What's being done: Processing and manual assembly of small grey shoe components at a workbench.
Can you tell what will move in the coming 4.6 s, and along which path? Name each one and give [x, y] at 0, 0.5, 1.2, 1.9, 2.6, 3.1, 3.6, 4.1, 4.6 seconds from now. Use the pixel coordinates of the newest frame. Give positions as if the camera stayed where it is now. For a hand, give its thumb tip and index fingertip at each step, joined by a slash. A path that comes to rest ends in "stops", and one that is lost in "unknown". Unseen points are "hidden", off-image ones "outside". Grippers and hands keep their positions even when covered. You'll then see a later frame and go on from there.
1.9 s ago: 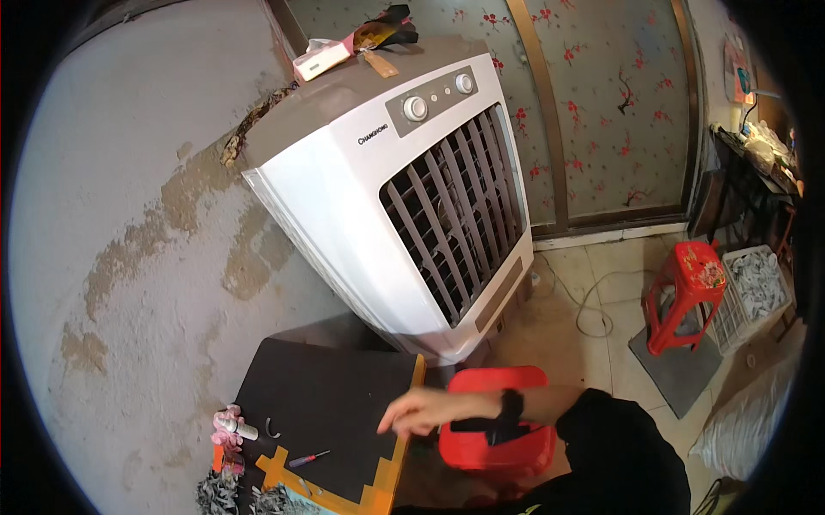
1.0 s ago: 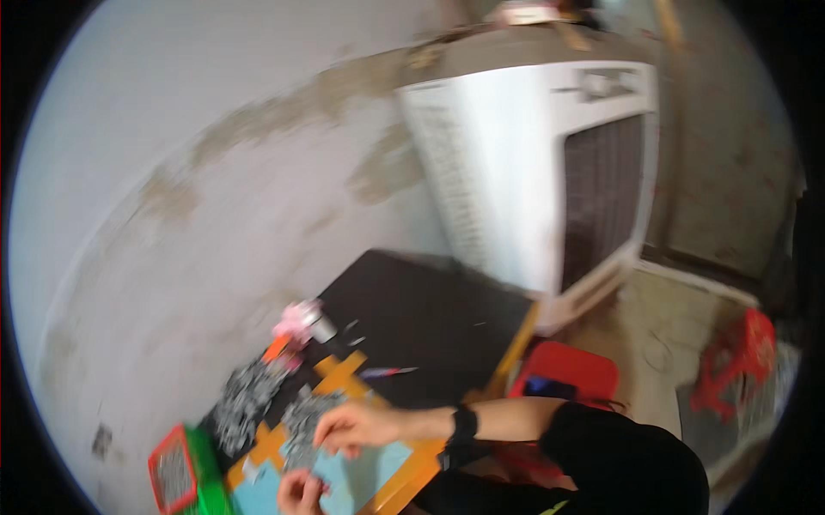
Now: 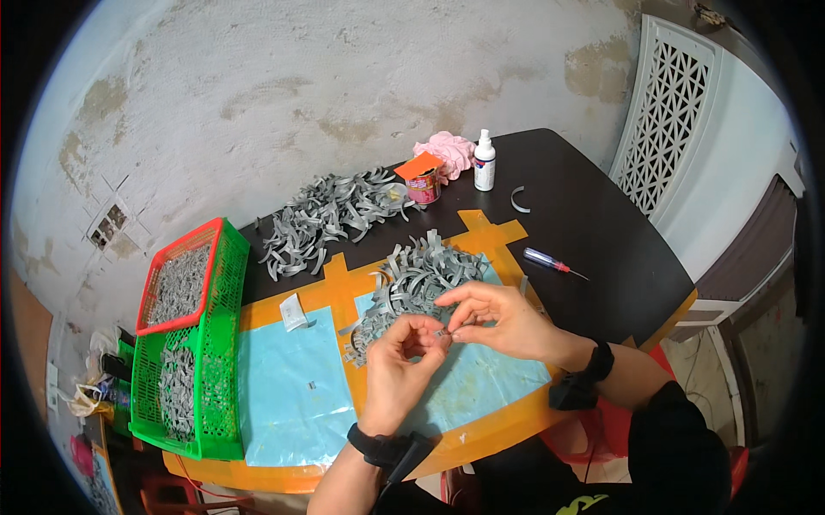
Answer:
grey fabric strap: [441, 335] [447, 325] [435, 336] [434, 331] [456, 332] stops
left hand: [447, 338]/[441, 327] [429, 327]/[422, 322] [425, 340]/[415, 336] [425, 336]/[425, 326] [448, 340]/[449, 325] [454, 342]/[457, 325] [451, 342]/[455, 329] [456, 345]/[458, 337] [448, 339]/[449, 329]
right hand: [459, 336]/[442, 302] [473, 320]/[465, 301] [452, 325]/[443, 303] [448, 327]/[440, 309] [473, 331]/[454, 298] [474, 335]/[457, 296] [473, 338]/[454, 295] [469, 342]/[457, 306] [475, 339]/[460, 319]

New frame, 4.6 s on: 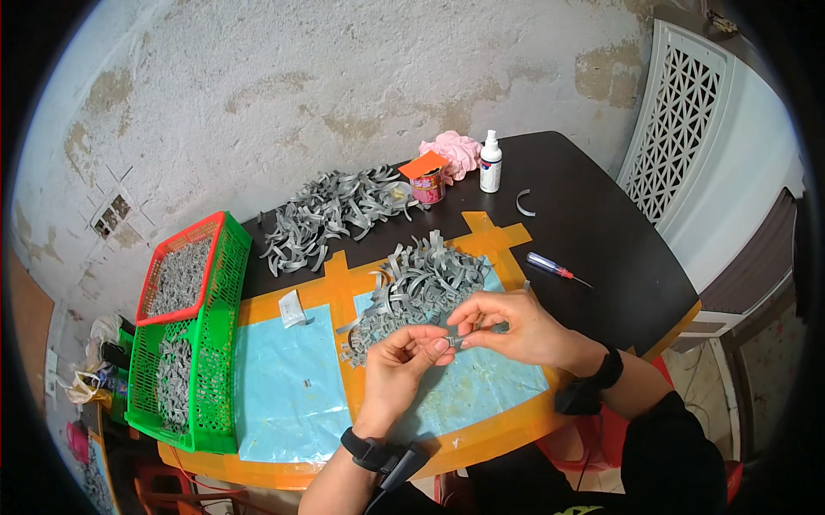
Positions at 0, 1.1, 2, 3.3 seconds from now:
right hand: [473, 343]/[457, 323] [475, 339]/[469, 336] [472, 342]/[466, 338] [472, 343]/[465, 343]

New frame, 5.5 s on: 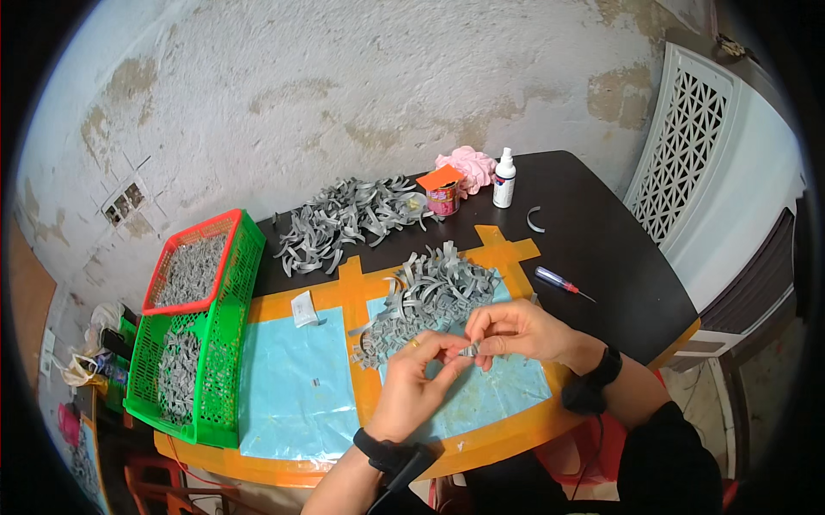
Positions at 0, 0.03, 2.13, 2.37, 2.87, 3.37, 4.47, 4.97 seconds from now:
left hand: [467, 360]/[466, 346] [467, 361]/[466, 346] [469, 359]/[464, 348] [469, 359]/[463, 347] [470, 360]/[463, 344] [472, 361]/[465, 345] [459, 356]/[456, 356] [447, 340]/[449, 330]

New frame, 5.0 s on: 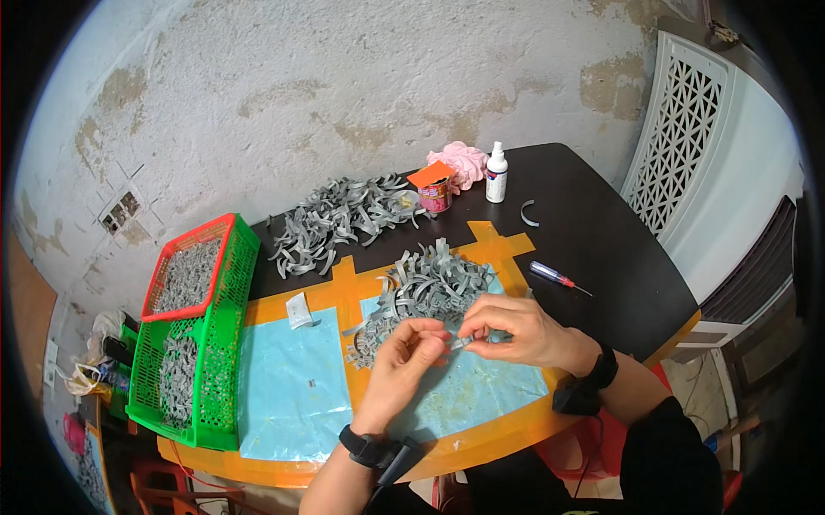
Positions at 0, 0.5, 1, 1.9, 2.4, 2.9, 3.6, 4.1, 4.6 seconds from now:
left hand: [439, 339]/[442, 329] [448, 353]/[446, 353] [175, 348]/[177, 351] [443, 330]/[441, 329] [434, 353]/[428, 343] [435, 344]/[434, 335] [434, 342]/[436, 333] [440, 348]/[437, 339] [444, 351]/[440, 342]
right hand: [475, 344]/[469, 334] [472, 346]/[468, 330] [463, 307]/[454, 296] [464, 337]/[464, 327] [466, 333]/[461, 327] [466, 340]/[460, 333] [468, 340]/[458, 333] [471, 329]/[464, 326] [467, 336]/[458, 336]

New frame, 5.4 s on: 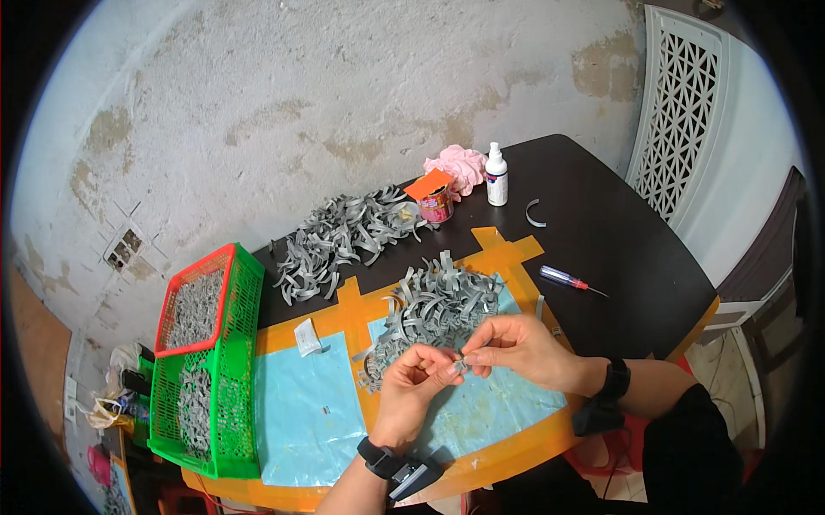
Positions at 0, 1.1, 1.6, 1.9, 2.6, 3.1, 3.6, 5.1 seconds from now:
grey fabric strap: [462, 364] [465, 374] [472, 375] [473, 378] [468, 377] [470, 365] [465, 354] [464, 361]
left hand: [456, 368]/[447, 363] [457, 371]/[450, 365] [464, 377]/[454, 373] [467, 381]/[456, 378] [465, 375]/[449, 372] [453, 367]/[448, 360] [459, 365]/[457, 353] [462, 372]/[461, 355]
right hand: [475, 359]/[469, 355] [491, 375]/[473, 381] [486, 371]/[482, 369] [487, 377]/[484, 372] [482, 377]/[477, 373] [486, 357]/[484, 352] [480, 354]/[467, 343] [485, 354]/[475, 353]

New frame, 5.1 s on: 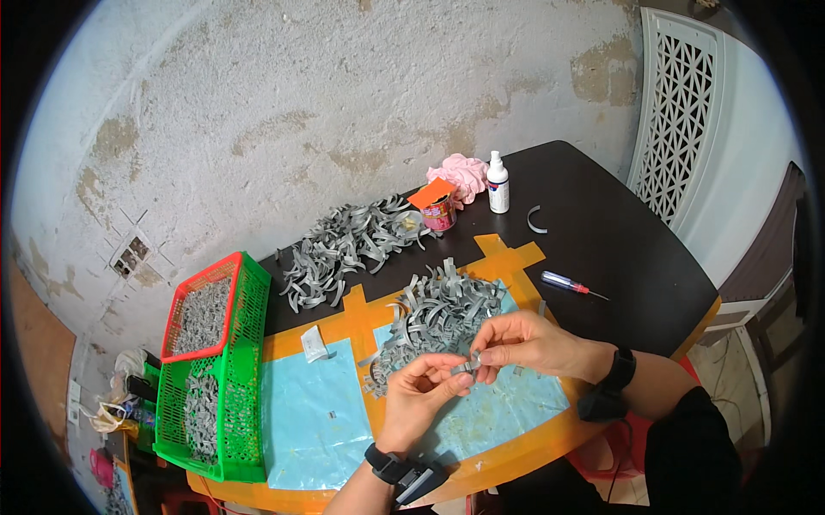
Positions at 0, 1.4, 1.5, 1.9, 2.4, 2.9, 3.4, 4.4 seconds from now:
left hand: [465, 377]/[464, 359] [453, 373]/[446, 353] [455, 375]/[446, 351] [457, 373]/[441, 344] [458, 375]/[442, 348] [458, 372]/[432, 346] [466, 378]/[444, 352] [469, 379]/[464, 362]
right hand: [488, 358]/[479, 358] [485, 372]/[472, 360] [483, 374]/[472, 368] [484, 377]/[483, 372] [494, 376]/[494, 373] [495, 373]/[493, 370] [480, 370]/[474, 363] [482, 369]/[480, 355]

